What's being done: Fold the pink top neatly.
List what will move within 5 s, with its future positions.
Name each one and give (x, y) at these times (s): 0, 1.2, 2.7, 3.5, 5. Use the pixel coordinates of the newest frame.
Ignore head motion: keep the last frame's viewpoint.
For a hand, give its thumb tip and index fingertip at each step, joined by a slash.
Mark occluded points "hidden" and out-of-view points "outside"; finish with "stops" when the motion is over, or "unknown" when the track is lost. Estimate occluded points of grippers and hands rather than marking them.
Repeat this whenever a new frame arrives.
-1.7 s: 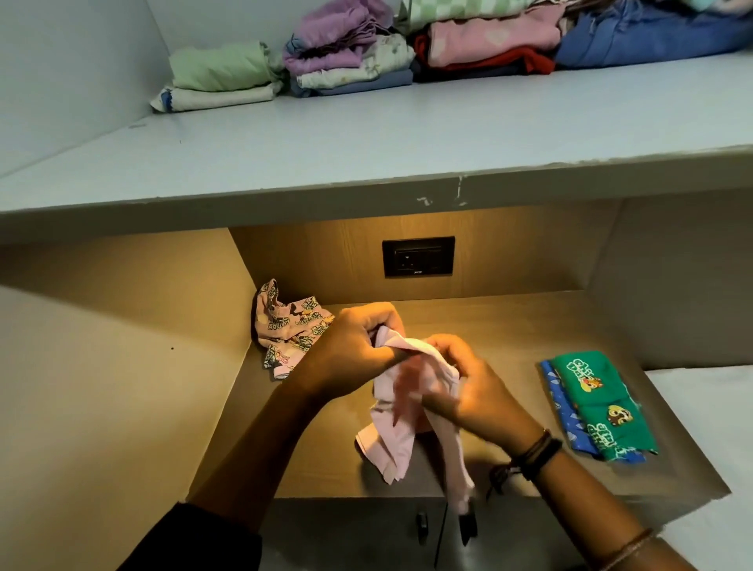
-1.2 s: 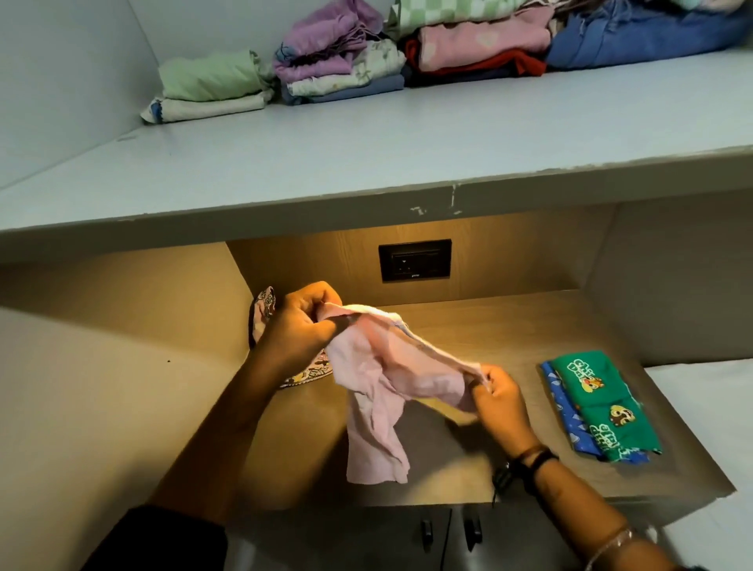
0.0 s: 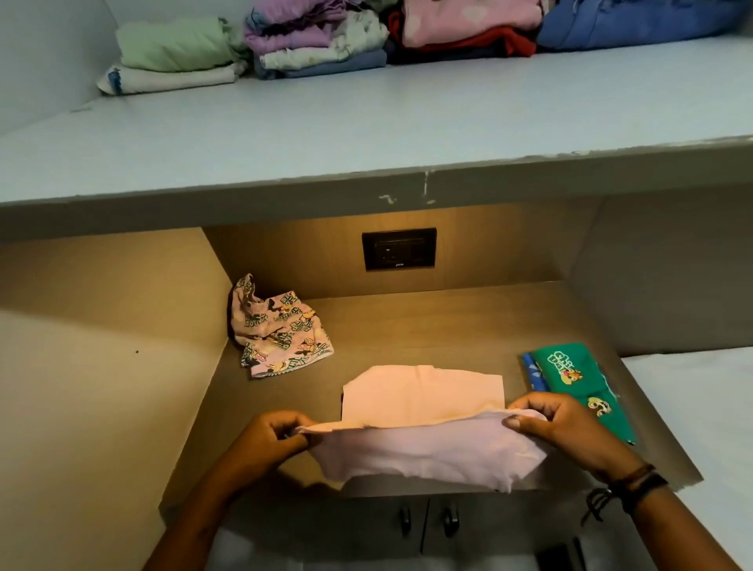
plain pink top: (424, 430) (422, 410) (420, 417) (425, 423) (490, 428)
left hand: (313, 438)/(317, 439) (367, 471)/(366, 456) (353, 497)/(353, 481) (357, 388)/(345, 388) (476, 366)/(476, 371)
right hand: (509, 419)/(509, 425) (477, 467)/(466, 441) (489, 452)/(482, 438) (340, 486)/(349, 471) (527, 452)/(524, 453)

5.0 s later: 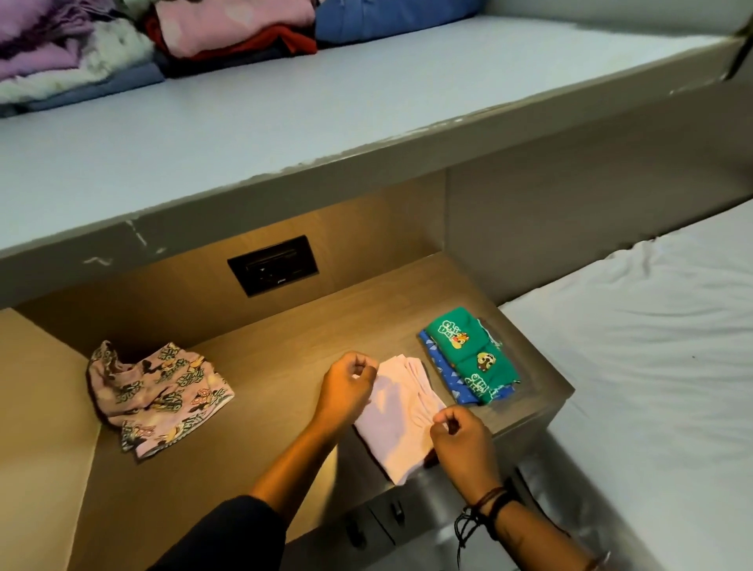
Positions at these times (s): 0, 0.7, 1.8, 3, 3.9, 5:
plain pink top: (400, 417) (399, 403) (373, 422) (376, 432) (460, 352) (469, 355)
left hand: (373, 362)/(375, 366) (399, 462)/(394, 438) (335, 411)/(330, 426) (355, 441)/(350, 442) (453, 358)/(434, 340) (467, 342)/(464, 316)
right hand: (437, 426)/(435, 428) (445, 467)/(405, 416) (386, 410)/(387, 389) (371, 437)/(387, 428) (486, 348)/(493, 345) (492, 351)/(484, 324)

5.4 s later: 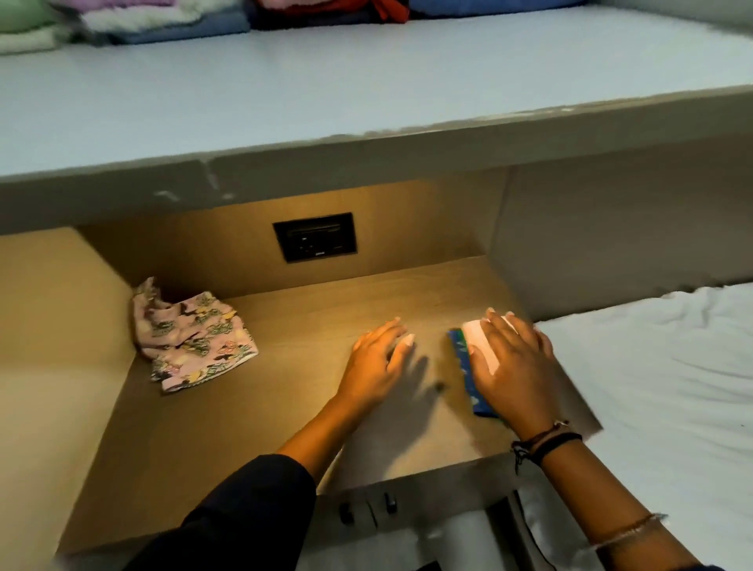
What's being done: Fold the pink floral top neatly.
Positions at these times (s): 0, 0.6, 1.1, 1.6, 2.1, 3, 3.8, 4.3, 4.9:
plain pink top: (480, 346) (505, 356) stops
pink cartoon-print garment: (193, 338) (172, 337) (180, 339) (271, 429) (298, 424) (281, 324) (297, 400) (313, 400) (340, 401)
left hand: (409, 340)/(408, 328) (167, 390)/(170, 367) (152, 361)/(153, 361) (251, 488)/(245, 484) (251, 359)/(241, 341) (227, 354)/(227, 343) (215, 410)/(203, 407) (238, 375)/(234, 382) (376, 336)/(366, 344)
right hand: (475, 349)/(482, 326) (234, 378)/(231, 370) (232, 346)/(240, 347) (330, 470)/(333, 470) (329, 366)/(343, 367) (351, 346)/(353, 343) (291, 466)/(304, 450) (234, 475)/(236, 465) (347, 443)/(344, 450)

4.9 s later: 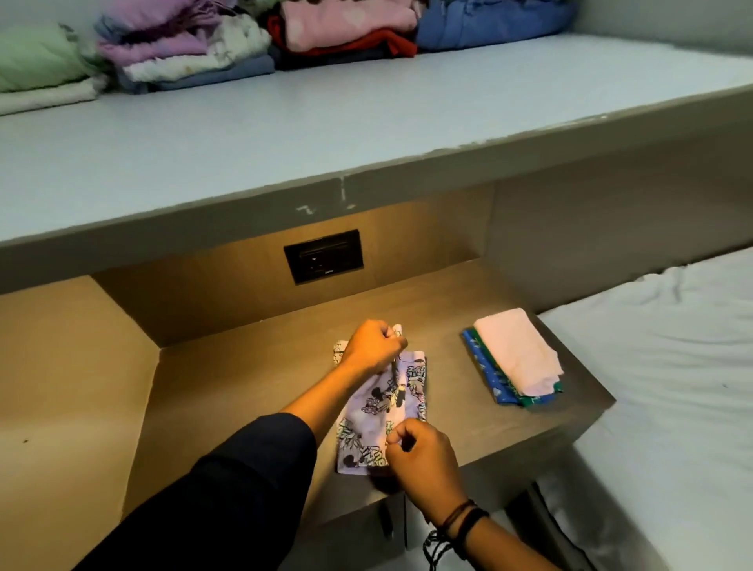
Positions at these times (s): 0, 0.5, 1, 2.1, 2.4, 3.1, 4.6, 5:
pink cartoon-print garment: (381, 406) (392, 412) (389, 403) (381, 411) (378, 415) (371, 424) (515, 359) (504, 399)
green and blue folded clothes: (491, 370) (491, 370) (491, 370) (491, 370) (491, 370) (491, 370) (523, 411) (446, 371)
left hand: (404, 341)/(396, 349) (365, 373)/(368, 375) (363, 469)/(374, 438) (356, 417)/(348, 437) (353, 416)/(350, 425) (355, 429)/(351, 433) (513, 336)/(506, 352) (505, 384)/(487, 374)
right hand: (395, 445)/(394, 453) (419, 455)/(420, 460) (440, 485)/(409, 434) (401, 387)/(410, 394) (397, 388)/(409, 382) (373, 430)/(386, 415) (515, 347)/(511, 353) (520, 386)/(495, 373)

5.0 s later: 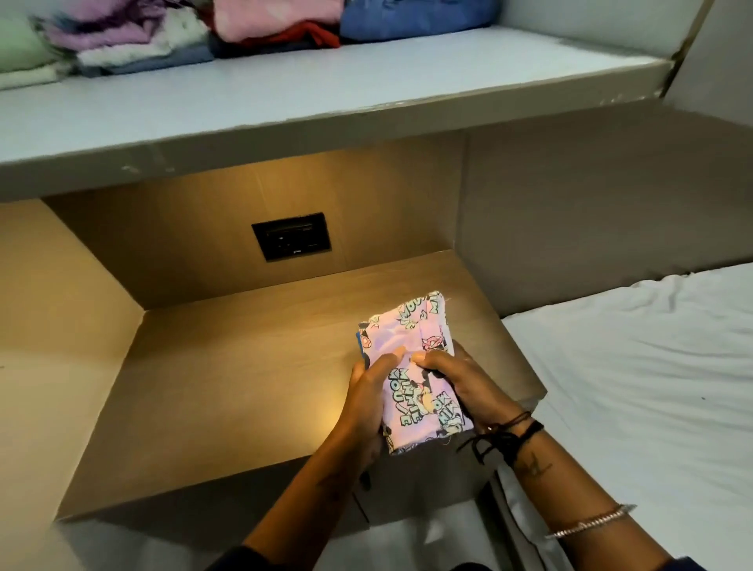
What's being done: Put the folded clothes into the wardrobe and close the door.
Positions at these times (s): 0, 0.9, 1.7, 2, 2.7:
pink cartoon-print garment: (412, 371) outside outside outside outside
green and blue folded clothes: (362, 341) outside (463, 53) (503, 53) outside
left hand: (406, 355)/(403, 348) outside outside outside unknown
right hand: (415, 357)/(405, 346) outside outside outside outside

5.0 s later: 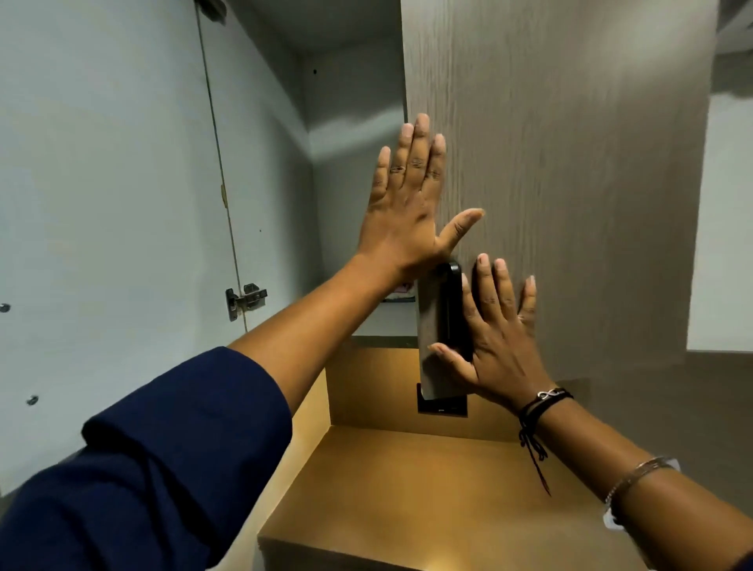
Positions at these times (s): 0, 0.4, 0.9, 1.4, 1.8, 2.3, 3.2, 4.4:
wooden wardrobe door with black handle: (559, 177) (541, 195) (516, 209) (505, 169) stops
wooden wardrobe door with black handle: (106, 200) (106, 200) (106, 200) (106, 200) (51, 153) (112, 226) (303, 204) (306, 216)
left hand: (474, 210)/(436, 136) (459, 223)/(437, 157) (456, 230)/(435, 171) (293, 291)/(223, 242) outside (99, 460)/(23, 407) (415, 339)/(361, 291) (425, 344)/(367, 291)
right hand: (435, 340)/(461, 271) (430, 329)/(450, 274) (440, 323)/(454, 277) (408, 332)/(424, 276) outside outside/(25, 231) (359, 220)/(350, 164) (355, 217)/(356, 158)

